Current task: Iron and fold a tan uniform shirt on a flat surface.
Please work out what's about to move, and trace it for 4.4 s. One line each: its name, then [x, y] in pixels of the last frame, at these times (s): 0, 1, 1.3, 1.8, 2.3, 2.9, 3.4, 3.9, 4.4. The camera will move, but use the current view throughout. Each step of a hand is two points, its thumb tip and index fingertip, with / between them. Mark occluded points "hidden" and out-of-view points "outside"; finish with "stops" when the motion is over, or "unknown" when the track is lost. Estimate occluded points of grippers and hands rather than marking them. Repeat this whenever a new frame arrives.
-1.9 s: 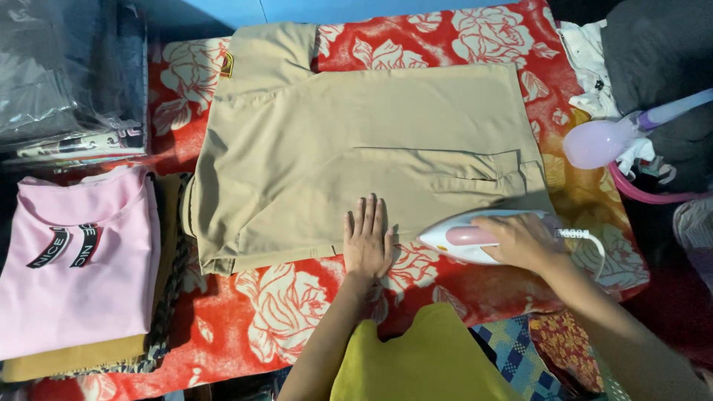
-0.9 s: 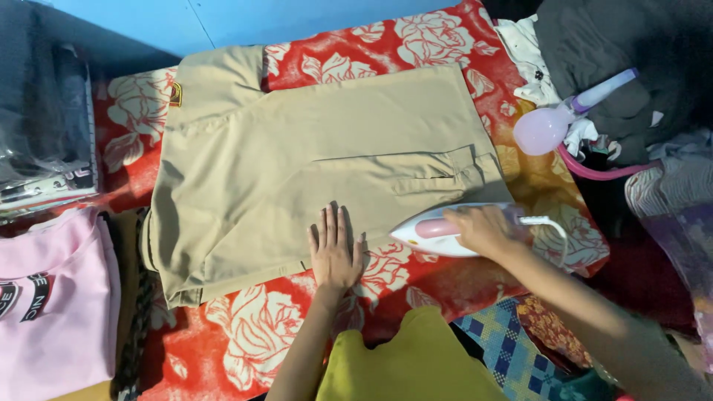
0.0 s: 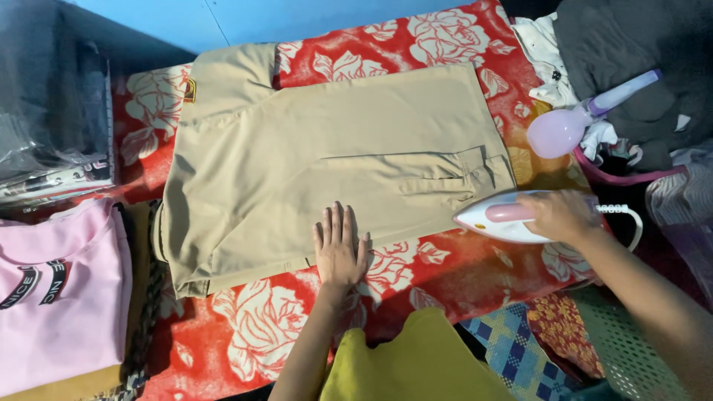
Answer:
white and pink iron: [521, 217] [497, 225] [481, 227] [438, 240] [483, 228] [448, 237] [508, 230] [425, 246] [357, 246]
left hand: [367, 237]/[347, 207] [367, 236]/[348, 206] [366, 236]/[347, 206] [350, 234]/[337, 208] [366, 242]/[335, 210] [351, 237]/[333, 210] [343, 242]/[326, 216] [290, 265]/[243, 254] [241, 296]/[211, 276]
right hand: [528, 221]/[516, 205] [498, 227]/[486, 209] [484, 229]/[472, 213] [438, 242]/[427, 228] [483, 229]/[475, 217] [449, 243]/[441, 231] [513, 226]/[503, 210] [429, 245]/[416, 232] [358, 239]/[348, 232]

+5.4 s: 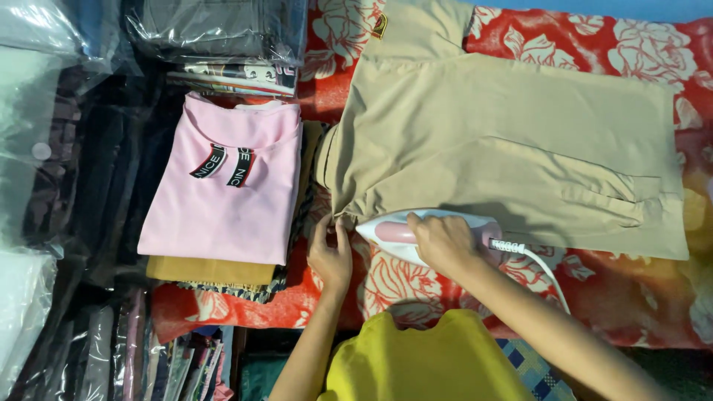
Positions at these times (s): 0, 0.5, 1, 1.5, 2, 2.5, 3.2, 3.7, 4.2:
tan uniform shirt: [496, 153] [496, 153] [496, 153] [496, 153] [496, 153] [496, 153] [502, 163] [528, 154] [489, 147]
white and pink iron: [426, 237] [433, 242] [411, 226] [541, 239] [658, 287] outside outside stops
left hand: [338, 221]/[333, 216] [332, 223]/[327, 217] [323, 230]/[319, 213] [439, 231]/[430, 196] [443, 236]/[437, 201] [383, 216]/[361, 214] [331, 218]/[321, 236] [382, 147]/[364, 136] [386, 4]/[377, 12]
right hand: [423, 236]/[413, 222] [434, 236]/[432, 226] [409, 214]/[405, 211] [549, 242]/[543, 226] [670, 290]/[667, 263] outside [642, 270]/[631, 256] [643, 212]/[647, 211] [622, 115]/[624, 94]

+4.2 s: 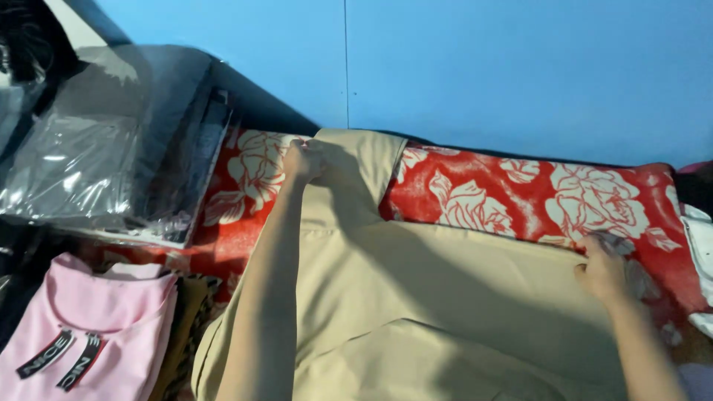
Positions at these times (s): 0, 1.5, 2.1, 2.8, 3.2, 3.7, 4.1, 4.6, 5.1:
tan uniform shirt: [418, 317] outside outside [425, 371] [425, 371] [425, 371] [419, 367] [410, 363] [415, 375]
left hand: [315, 145]/[308, 148] outside [242, 275]/[239, 289] [370, 298]/[367, 274] [419, 338]/[416, 291] [411, 352]/[417, 298] [436, 378]/[431, 309] [438, 382]/[422, 307] [441, 387]/[425, 304]
right hand: [579, 266]/[580, 243] outside/[596, 384] [609, 320]/[612, 333] [463, 300]/[464, 288] [535, 296]/[560, 279] [626, 344]/[684, 368] [640, 353]/[676, 353] [606, 301]/[613, 311] [455, 310]/[459, 280]

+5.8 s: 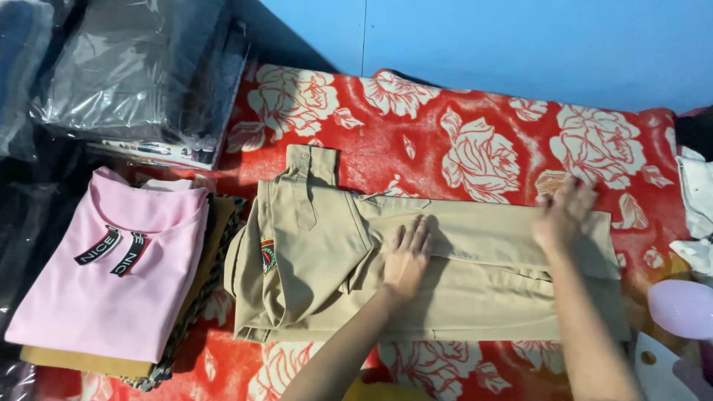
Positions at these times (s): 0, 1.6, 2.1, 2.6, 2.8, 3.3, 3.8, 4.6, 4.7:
tan uniform shirt: [423, 270] [427, 271] [425, 278] [417, 303] [417, 305] [424, 275] stops
left hand: [421, 256]/[431, 230] [322, 247]/[327, 241] [339, 277]/[344, 260] [345, 259]/[349, 249] [307, 221]/[299, 249] [308, 223]/[296, 211] [305, 211]/[295, 211] [298, 214]/[284, 212] [296, 212]/[285, 211]

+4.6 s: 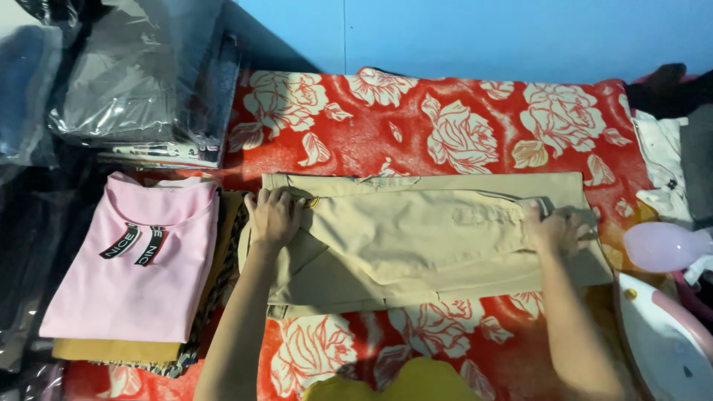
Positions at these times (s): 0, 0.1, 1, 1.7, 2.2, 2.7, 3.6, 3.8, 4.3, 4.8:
tan uniform shirt: [423, 239] [426, 238] [415, 237] [415, 237] [424, 246] [445, 233] [425, 235] [416, 241] [425, 240] [425, 225]
left hand: [303, 200]/[289, 201] [301, 199]/[289, 201] [341, 192]/[321, 165] [328, 279]/[310, 257] [286, 301]/[280, 303] [368, 284]/[315, 275] [323, 273]/[319, 248] [337, 257]/[356, 231] [359, 194]/[354, 193] [329, 255]/[311, 247]
right hand: [532, 207]/[559, 210] [538, 209]/[553, 212] [439, 186]/[444, 164] [334, 247]/[319, 221] [283, 191]/[278, 184] [382, 185]/[377, 155] [478, 230]/[497, 211] [552, 230]/[581, 227] [557, 194]/[584, 182] [560, 219]/[583, 223]

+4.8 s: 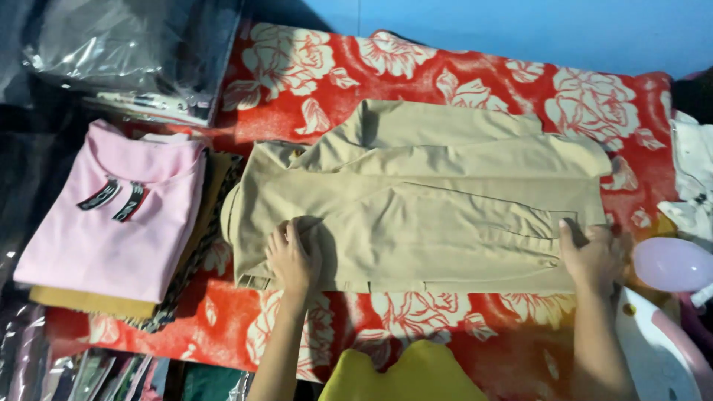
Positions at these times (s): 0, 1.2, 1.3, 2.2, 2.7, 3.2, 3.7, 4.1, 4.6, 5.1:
white and pink iron: [663, 351] [663, 351] [663, 351] [663, 351] [663, 351] [663, 351] [663, 351] [663, 351] outside [604, 395]
left hand: [311, 231]/[293, 221] [304, 212]/[299, 214] [304, 212]/[301, 213] [332, 269]/[302, 232] [397, 300]/[399, 264] [265, 277]/[274, 258] [279, 305]/[266, 270] [391, 287]/[363, 246] [388, 292]/[363, 253] [387, 291]/[361, 253]
right hand: [563, 223]/[587, 230] [585, 207]/[602, 228] [578, 206]/[595, 228] [586, 243]/[597, 224] [515, 292]/[524, 264] [578, 286]/[572, 258] [548, 314]/[560, 280] [469, 308]/[481, 280] [665, 342]/[698, 363] [527, 335]/[555, 323]

